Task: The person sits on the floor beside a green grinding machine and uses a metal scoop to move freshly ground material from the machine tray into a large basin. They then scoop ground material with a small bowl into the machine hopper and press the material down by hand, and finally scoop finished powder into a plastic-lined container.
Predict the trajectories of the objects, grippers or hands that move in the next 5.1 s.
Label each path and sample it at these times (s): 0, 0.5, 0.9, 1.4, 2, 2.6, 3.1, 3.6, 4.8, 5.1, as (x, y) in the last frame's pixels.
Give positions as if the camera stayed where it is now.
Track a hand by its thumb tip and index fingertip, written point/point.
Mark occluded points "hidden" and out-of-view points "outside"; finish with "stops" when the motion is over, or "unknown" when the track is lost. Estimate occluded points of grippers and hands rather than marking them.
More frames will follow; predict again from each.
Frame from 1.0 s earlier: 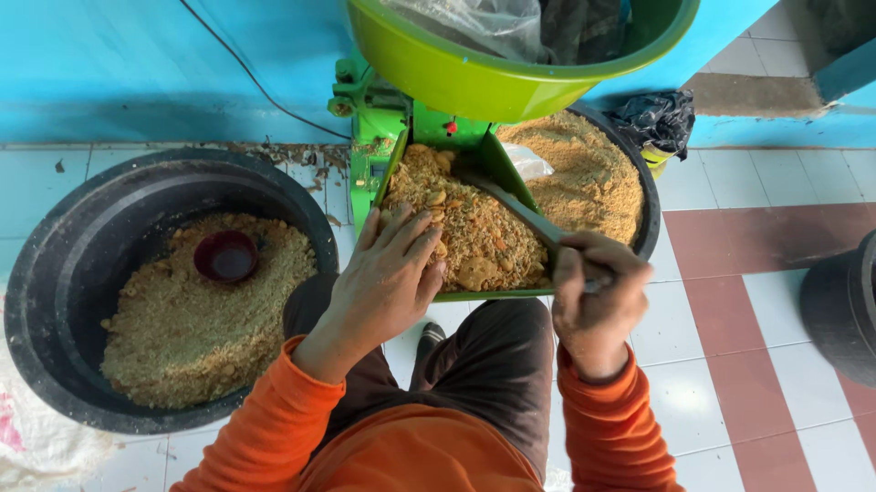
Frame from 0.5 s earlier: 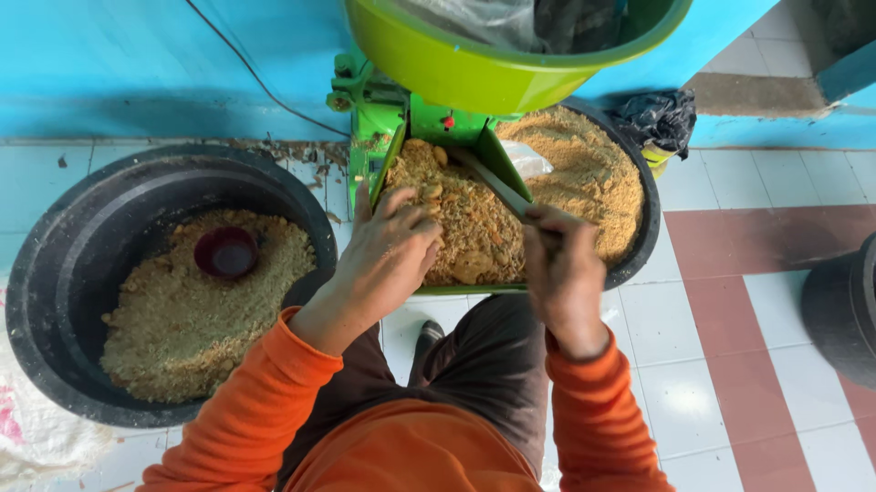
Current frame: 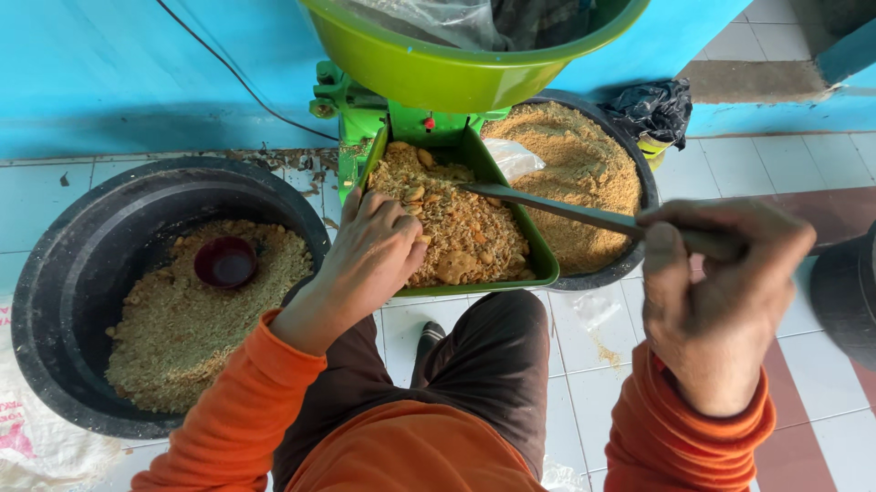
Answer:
long flat metal spatula: (568, 212) (505, 208) (505, 210) (509, 212) (500, 199) (491, 202) (477, 193) (563, 216) (542, 226) (510, 215)
left hand: (420, 242)/(411, 235) (416, 249)/(409, 241) (419, 250)/(411, 238) (419, 251)/(414, 239) (421, 250)/(414, 238) (422, 252)/(414, 239) (418, 251)/(415, 239) (415, 251)/(417, 240) (444, 139)/(437, 139) (412, 213)/(408, 213)
right hand: (651, 220)/(703, 222) (545, 235)/(576, 232) (541, 238)/(569, 235) (540, 231)/(570, 231) (535, 227)/(558, 222) (535, 237)/(561, 237) (498, 235)/(516, 230) (639, 228)/(681, 227) (601, 260)/(633, 259) (548, 250)/(568, 244)

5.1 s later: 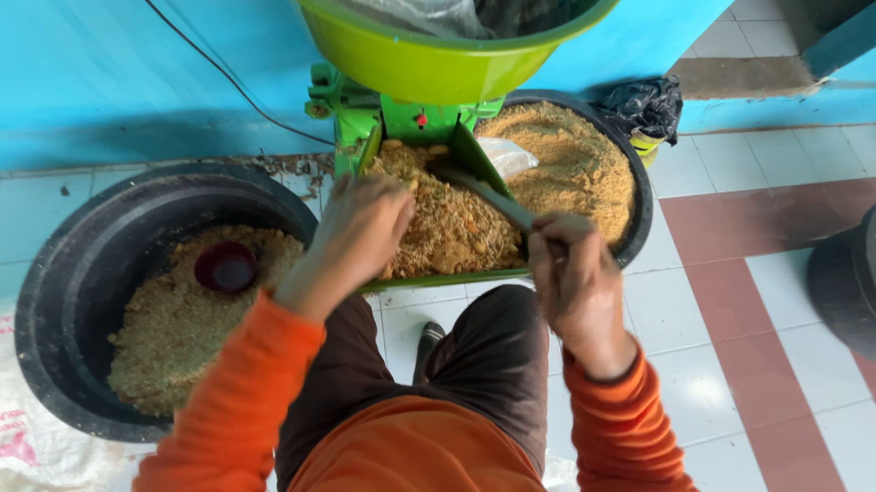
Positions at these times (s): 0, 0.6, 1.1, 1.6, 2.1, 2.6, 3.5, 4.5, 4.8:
long flat metal spatula: (501, 204) (524, 232) (517, 218) (526, 223) (550, 231) (523, 266) (540, 255) (624, 252) (557, 216)
left hand: (407, 208)/(402, 209) (395, 220)/(397, 208) (390, 149)/(383, 157) (373, 143)/(373, 151) (436, 231)/(440, 209) (435, 260)/(450, 256) (430, 214)/(434, 208) unknown
right hand: (540, 238)/(559, 230) (575, 273)/(602, 278) (580, 272)/(608, 280) (583, 286)/(617, 294) (655, 300)/(663, 311) (624, 361)/(637, 371) (639, 328)/(647, 339) (700, 313)/(694, 314) (611, 235)/(605, 242)

